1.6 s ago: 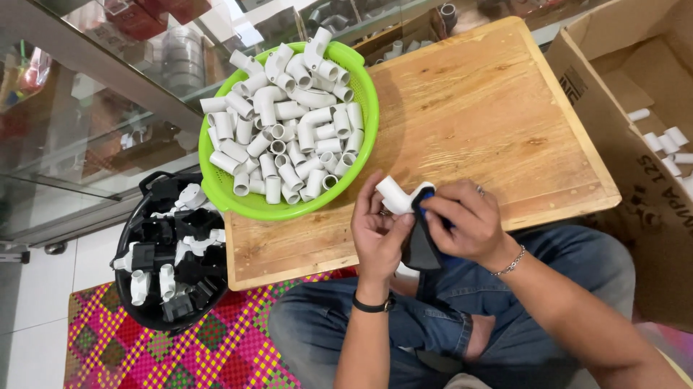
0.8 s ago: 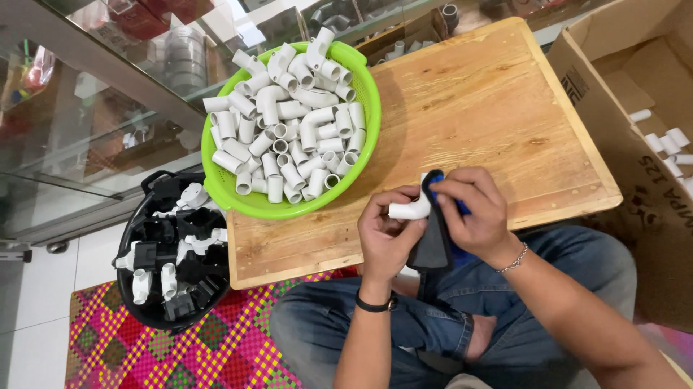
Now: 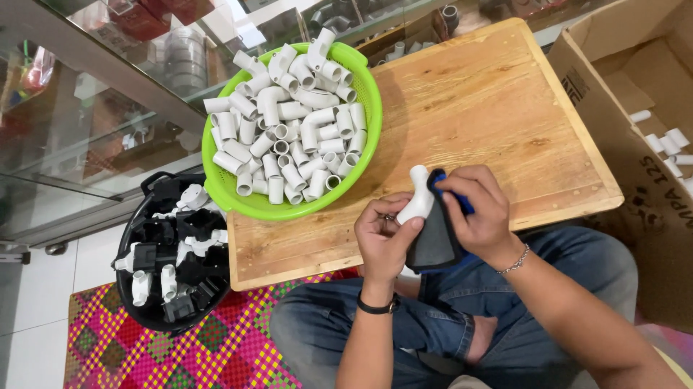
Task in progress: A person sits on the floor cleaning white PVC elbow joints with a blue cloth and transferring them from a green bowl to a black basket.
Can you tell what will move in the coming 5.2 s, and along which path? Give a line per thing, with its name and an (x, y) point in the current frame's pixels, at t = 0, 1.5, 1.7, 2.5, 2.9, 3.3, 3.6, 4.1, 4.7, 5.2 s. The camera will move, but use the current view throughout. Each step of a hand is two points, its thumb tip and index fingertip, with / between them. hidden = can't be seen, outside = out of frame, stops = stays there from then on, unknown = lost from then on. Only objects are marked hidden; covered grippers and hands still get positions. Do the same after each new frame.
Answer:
left hand: (424, 219)/(405, 208) (417, 213)/(405, 185) (420, 215)/(410, 188) (411, 210)/(403, 183) (417, 214)/(406, 185) (425, 219)/(412, 188) (437, 225)/(410, 183) (424, 219)/(411, 195) (433, 221)/(421, 200) (433, 220)/(414, 194)
right hand: (445, 187)/(437, 183) (426, 203)/(427, 196) (432, 197)/(429, 194) (428, 203)/(426, 196) (432, 199)/(429, 192) (438, 193)/(435, 187) (446, 182)/(439, 176) (443, 195)/(439, 183) (447, 178)/(441, 171) (434, 189)/(428, 183)

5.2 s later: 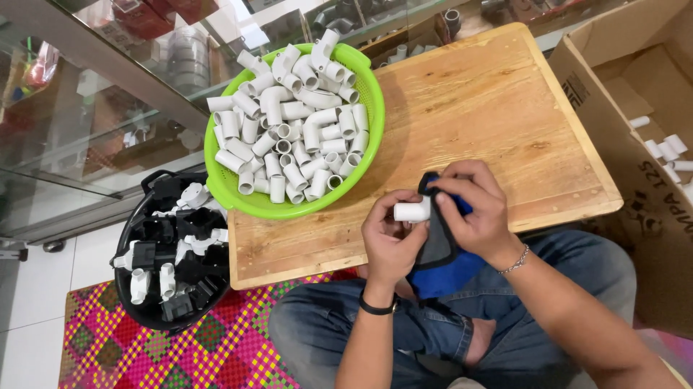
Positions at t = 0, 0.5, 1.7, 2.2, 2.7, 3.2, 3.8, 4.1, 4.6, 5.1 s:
white PVC elbow joint: (415, 211) (439, 183) (425, 205) (420, 208) (417, 199) (418, 195) (417, 198) (414, 195) (414, 186) (415, 193)
blue and grey cloth: (442, 240) (439, 240) (444, 234) (441, 238) (434, 241) (432, 238) (437, 233) (437, 236) (427, 239) (433, 234)
left hand: (434, 221)/(416, 195) (433, 220)/(420, 183) (435, 221)/(416, 209) (438, 226)/(413, 187) (430, 220)/(408, 184) (428, 220)/(408, 184) (419, 219)/(410, 185) (416, 214)/(407, 185) (414, 204)/(417, 197) (412, 207)/(420, 206)
right hand: (436, 190)/(430, 183) (422, 213)/(418, 208) (454, 177)/(442, 168) (443, 200)/(437, 192) (431, 216)/(430, 209) (433, 217)/(429, 211) (438, 201)/(435, 186) (438, 191)/(430, 189) (428, 218)/(425, 216) (435, 203)/(429, 197)

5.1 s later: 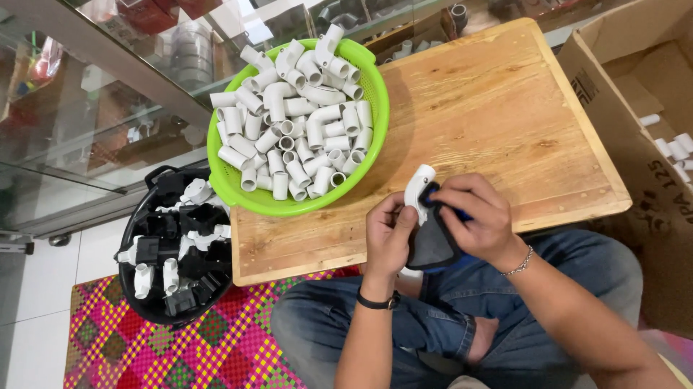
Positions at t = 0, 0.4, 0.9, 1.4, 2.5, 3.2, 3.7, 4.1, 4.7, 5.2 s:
white PVC elbow joint: (417, 190) (420, 190) (422, 200) (421, 194) (412, 187) (408, 185) (403, 184) (404, 183) (424, 193) (423, 199)
left hand: (415, 205)/(422, 204) (405, 203)/(423, 197) (406, 207)/(426, 200) (411, 208)/(424, 198) (401, 205)/(416, 187) (411, 206)/(414, 185) (400, 199)/(408, 189) (404, 202)/(405, 194) (438, 213)/(427, 194) (438, 217)/(426, 188)
right hand: (438, 201)/(431, 195) (441, 196)/(436, 189) (459, 180)/(454, 172) (446, 182)/(443, 177) (426, 210)/(428, 206) (427, 199)/(427, 196) (422, 211)/(423, 216) (426, 219)/(424, 216) (450, 178)/(445, 169) (446, 191)/(436, 187)

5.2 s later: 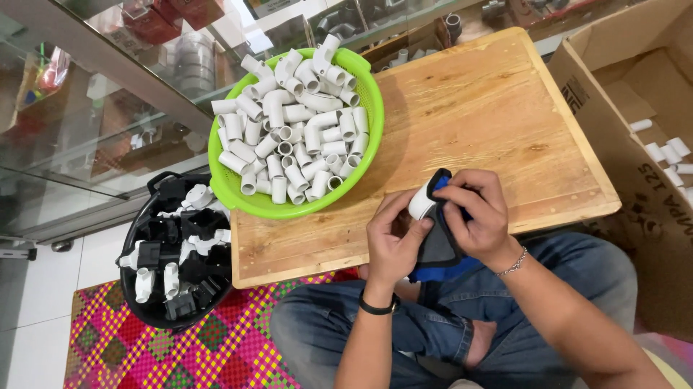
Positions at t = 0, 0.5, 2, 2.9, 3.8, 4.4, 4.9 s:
white PVC elbow joint: (421, 202) (414, 200) (419, 202) (414, 207) (411, 199) (403, 196) (411, 193)
left hand: (436, 220)/(424, 192) (408, 210)/(418, 192) (414, 213)/(423, 196) (424, 217)/(410, 195) (426, 222)/(409, 194) (414, 209)/(409, 193) (413, 207)/(414, 197)
right hand: (444, 195)/(435, 191) (437, 197)/(433, 181) (436, 202)/(443, 194) (430, 202)/(425, 195) (437, 194)/(429, 190) (430, 200)/(423, 195) (430, 209)/(424, 209)

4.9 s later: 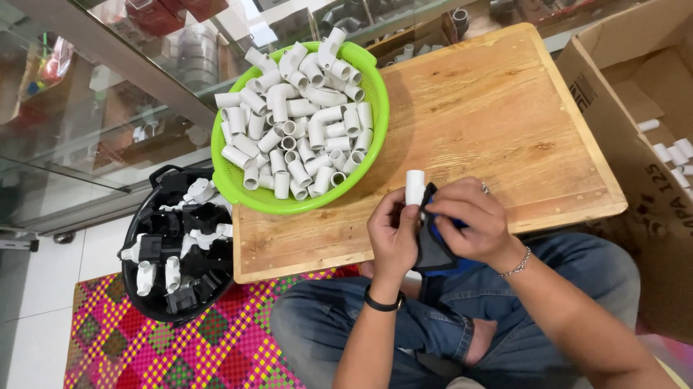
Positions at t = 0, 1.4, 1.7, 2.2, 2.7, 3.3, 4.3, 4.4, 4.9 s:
left hand: (416, 204)/(418, 194) (429, 208)/(415, 192) (430, 210)/(415, 196) (439, 215)/(423, 199) (430, 208)/(421, 191) (432, 209)/(430, 192) (422, 209)/(418, 187) stops
right hand: (433, 206)/(427, 206) (446, 188)/(440, 183) (444, 183)/(437, 178) (439, 191)/(433, 189) (425, 210)/(422, 207) (435, 195)/(429, 190) (438, 182)/(440, 169) (429, 191)/(429, 181) (427, 196)/(423, 190)

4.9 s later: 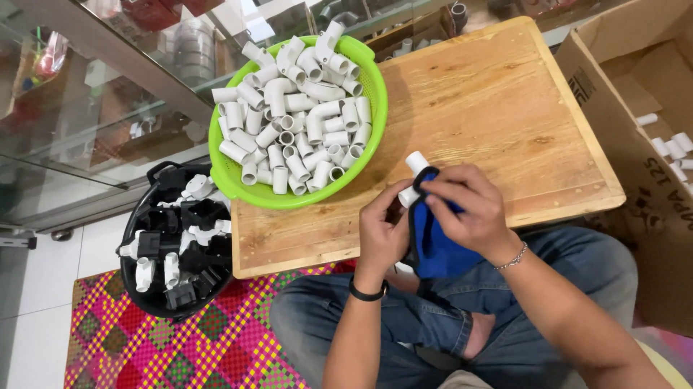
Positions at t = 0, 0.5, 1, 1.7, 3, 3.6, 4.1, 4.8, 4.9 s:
white PVC elbow joint: (415, 180) (415, 183) (407, 188) (421, 205) (421, 194) (415, 194) (412, 199) (408, 193) (405, 190)
left hand: (417, 206)/(414, 184) (419, 209)/(416, 184) (403, 200)/(412, 187) (433, 216)/(409, 182) (431, 206)/(425, 177) (425, 207)/(412, 192) (425, 215)/(406, 203) (421, 207)/(406, 195) (411, 200)/(403, 191)
right hand: (427, 192)/(423, 185) (424, 205)/(420, 201) (425, 196)/(421, 189) (432, 185)/(420, 181) (446, 186)/(427, 179) (440, 177)/(433, 163) (439, 190)/(428, 188) (430, 191)/(423, 179) (430, 189)/(425, 176)

